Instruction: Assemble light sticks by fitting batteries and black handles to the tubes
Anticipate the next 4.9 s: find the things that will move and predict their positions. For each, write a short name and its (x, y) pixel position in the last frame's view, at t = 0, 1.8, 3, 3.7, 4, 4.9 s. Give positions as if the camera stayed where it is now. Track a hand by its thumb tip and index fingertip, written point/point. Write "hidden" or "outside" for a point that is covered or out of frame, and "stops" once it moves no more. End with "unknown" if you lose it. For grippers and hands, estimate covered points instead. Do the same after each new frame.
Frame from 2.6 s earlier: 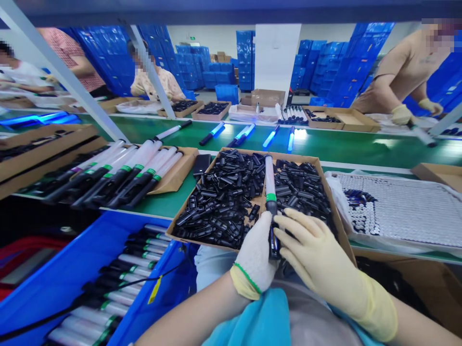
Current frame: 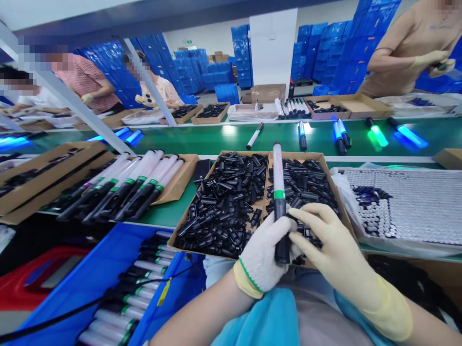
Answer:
light stick with black handle: hidden (289, 197) outside stops
light stick with black handle: hidden hidden hidden hidden (169, 167) (302, 222)
black battery cover: (282, 242) (289, 255) hidden hidden hidden hidden
right hand: (296, 235)/(289, 220) (293, 243)/(305, 223) unknown

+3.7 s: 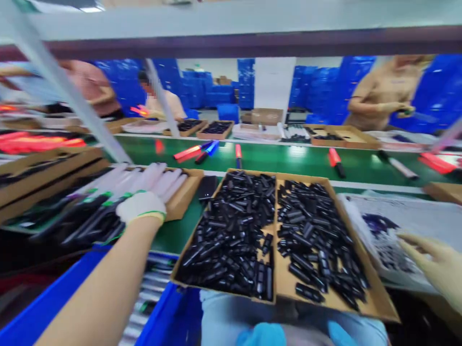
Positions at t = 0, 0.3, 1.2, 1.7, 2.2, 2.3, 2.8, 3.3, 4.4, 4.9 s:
light stick with black handle: hidden (192, 184) (330, 251) (310, 246) (332, 259) (336, 259) (331, 250) hidden (312, 236) (315, 240)
purple battery: hidden hidden (355, 302) (340, 301) (336, 304) (338, 304) (345, 295) hidden (310, 266) (316, 275)
purple battery: hidden hidden hidden hidden hidden hidden (348, 268) (341, 281) (314, 268) (321, 276)

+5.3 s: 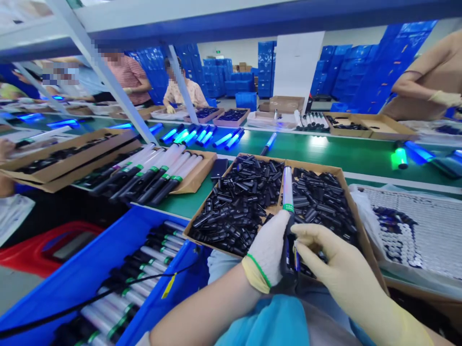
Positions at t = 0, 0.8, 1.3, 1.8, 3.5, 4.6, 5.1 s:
light stick with black handle: (288, 217) (199, 195) (214, 203) (209, 200) (237, 211) (292, 140) (292, 140)
purple battery: (295, 256) (216, 224) (226, 234) (222, 230) hidden hidden hidden
left hand: (289, 211)/(298, 229) (210, 195)/(219, 197) (222, 202)/(232, 201) (216, 199)/(226, 197) (244, 210)/(261, 214) (209, 191)/(220, 185) (179, 186)/(174, 186)
right hand: (300, 246)/(291, 238) (262, 216)/(256, 211) (270, 209)/(268, 215) (286, 207)/(282, 208) (248, 249)/(236, 217) unknown

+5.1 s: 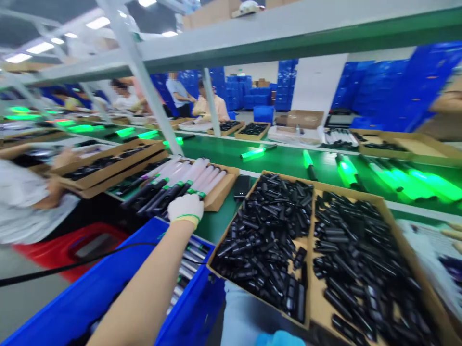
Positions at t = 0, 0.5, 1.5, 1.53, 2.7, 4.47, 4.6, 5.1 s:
light stick with black handle: (193, 190) (247, 185) (378, 269) (377, 269) (376, 278) (379, 281) (377, 279) (357, 276)
purple battery: hidden hidden outside (416, 344) (389, 336) (378, 331) (378, 330) (363, 340)
purple battery: hidden hidden hidden hidden (451, 289) (387, 335) (387, 334) hidden
purple battery: hidden hidden hidden hidden hidden hidden outside (397, 344)
left hand: (206, 201)/(200, 200) (259, 198)/(257, 202) (376, 268)/(397, 277) (376, 268)/(398, 278) (376, 276)/(394, 290) (379, 271)/(397, 287) (374, 273)/(391, 291) (363, 274)/(368, 287)

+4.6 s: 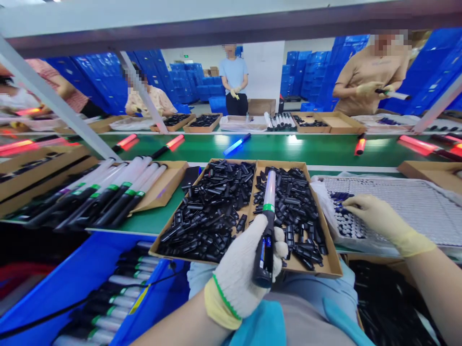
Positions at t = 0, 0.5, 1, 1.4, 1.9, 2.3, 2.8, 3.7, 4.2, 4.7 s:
light stick with black handle: (267, 221) (260, 223) (233, 223) (220, 222) (193, 219) (120, 227) (149, 223) (124, 230) (224, 216) (233, 210)
black battery cover: hidden hidden hidden hidden hidden hidden hidden (195, 209) (207, 254) (222, 260)
purple battery: (263, 254) (254, 265) (217, 267) (200, 265) (184, 255) (128, 259) (148, 255) (129, 264) (202, 256) hidden
purple battery: (268, 254) hidden hidden hidden (186, 254) (132, 257) (151, 253) (133, 262) (205, 256) hidden
purple battery: (342, 206) (258, 254) (222, 259) (207, 258) (177, 252) (136, 255) (154, 250) (137, 259) (207, 256) hidden
left hand: (264, 218)/(276, 226) (258, 221)/(263, 229) (222, 224)/(230, 227) (204, 224)/(216, 223) (175, 224)/(187, 219) (114, 233)/(130, 223) (139, 229)/(153, 225) (124, 235)/(139, 231) (206, 218)/(214, 222) (212, 225)/(208, 214)
right hand: (345, 206)/(343, 208) (268, 250)/(259, 255) (227, 246)/(225, 250) (211, 244)/(209, 248) (190, 247)/(179, 239) (193, 219)/(198, 221) (197, 223)/(197, 222) (200, 209)/(202, 216) (213, 237)/(210, 250) (229, 245)/(221, 254)

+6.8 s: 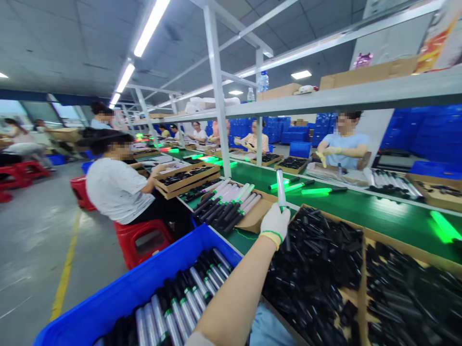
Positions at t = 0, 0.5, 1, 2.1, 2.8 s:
light stick with black handle: (282, 202) (402, 312) (437, 329) (412, 313) (382, 316)
left hand: (292, 209)/(288, 209) (406, 308)/(421, 344) (433, 310)/(461, 334) (402, 286)/(427, 300) (404, 327)/(406, 325)

